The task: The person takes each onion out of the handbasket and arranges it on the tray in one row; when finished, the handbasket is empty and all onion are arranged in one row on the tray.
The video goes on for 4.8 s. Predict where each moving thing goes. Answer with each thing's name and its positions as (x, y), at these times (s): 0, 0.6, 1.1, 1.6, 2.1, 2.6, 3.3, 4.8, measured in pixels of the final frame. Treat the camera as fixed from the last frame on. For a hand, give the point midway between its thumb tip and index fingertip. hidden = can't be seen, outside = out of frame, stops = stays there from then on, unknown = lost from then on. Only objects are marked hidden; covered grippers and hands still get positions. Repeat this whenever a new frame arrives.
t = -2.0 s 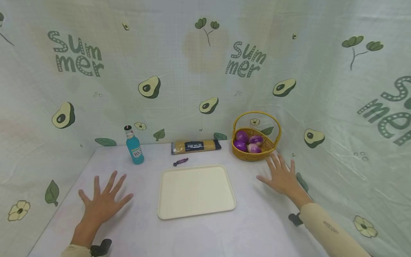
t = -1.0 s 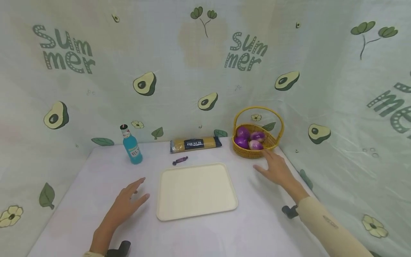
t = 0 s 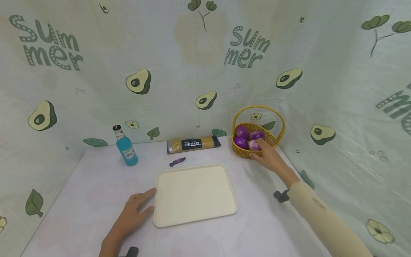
right hand: (256, 148) (254, 144) (250, 141) (246, 140) (244, 141) (244, 141) (244, 142) (248, 139)

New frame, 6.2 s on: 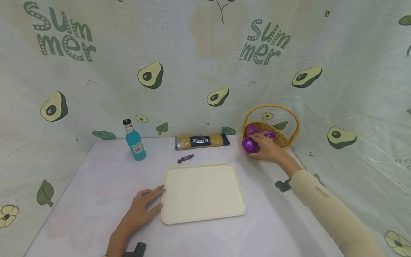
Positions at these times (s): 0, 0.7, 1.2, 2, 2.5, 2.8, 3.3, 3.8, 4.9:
dark purple onion: (250, 146) (242, 149) (236, 152) (226, 157) (218, 160) (214, 162) (207, 163) (202, 165) (190, 168)
right hand: (252, 147) (244, 151) (238, 155) (227, 160) (219, 164) (215, 165) (208, 166) (202, 168) (190, 171)

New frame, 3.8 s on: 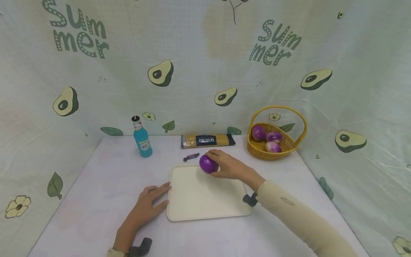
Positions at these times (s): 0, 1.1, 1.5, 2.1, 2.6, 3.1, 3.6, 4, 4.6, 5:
dark purple onion: (209, 163) (197, 166) (194, 166) (189, 167) (185, 167) (182, 167) (179, 169) (178, 170) (176, 169) (175, 169)
right hand: (209, 167) (197, 169) (193, 169) (189, 170) (185, 169) (181, 170) (178, 171) (177, 173) (175, 171) (173, 171)

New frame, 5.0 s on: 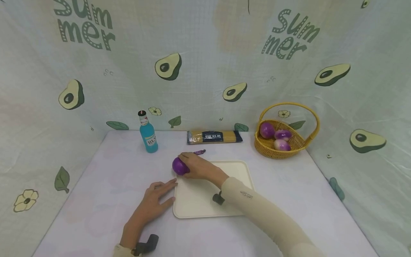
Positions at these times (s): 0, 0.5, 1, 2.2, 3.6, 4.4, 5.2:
right hand: (180, 168) (182, 168) (201, 163) (231, 159) (254, 153) (263, 150) (270, 148)

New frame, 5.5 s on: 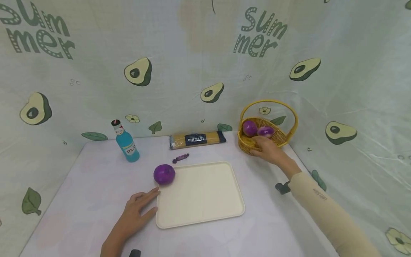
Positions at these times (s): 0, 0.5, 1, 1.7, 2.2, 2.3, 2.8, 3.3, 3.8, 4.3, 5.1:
purple and white onion: (264, 142) (264, 142) (264, 142) (264, 141) (263, 140) (263, 141) (260, 140) (260, 138) (259, 139) (257, 140) (250, 143)
right hand: (255, 146) (259, 147) (261, 141) (265, 139) (265, 140) (264, 139) (262, 138) (261, 136) (259, 137) (258, 137) (251, 142)

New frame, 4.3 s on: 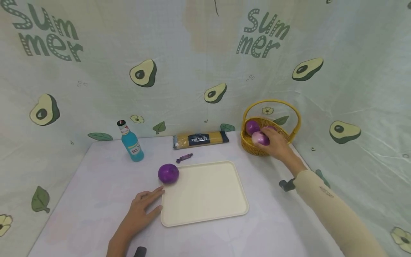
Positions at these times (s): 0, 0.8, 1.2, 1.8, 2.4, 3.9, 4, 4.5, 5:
purple and white onion: (260, 139) (253, 142) (248, 145) (241, 148) (233, 151) (213, 161) (212, 161) (206, 164) (200, 166)
right hand: (261, 137) (254, 142) (248, 144) (240, 148) (233, 153) (212, 162) (211, 162) (205, 165) (198, 168)

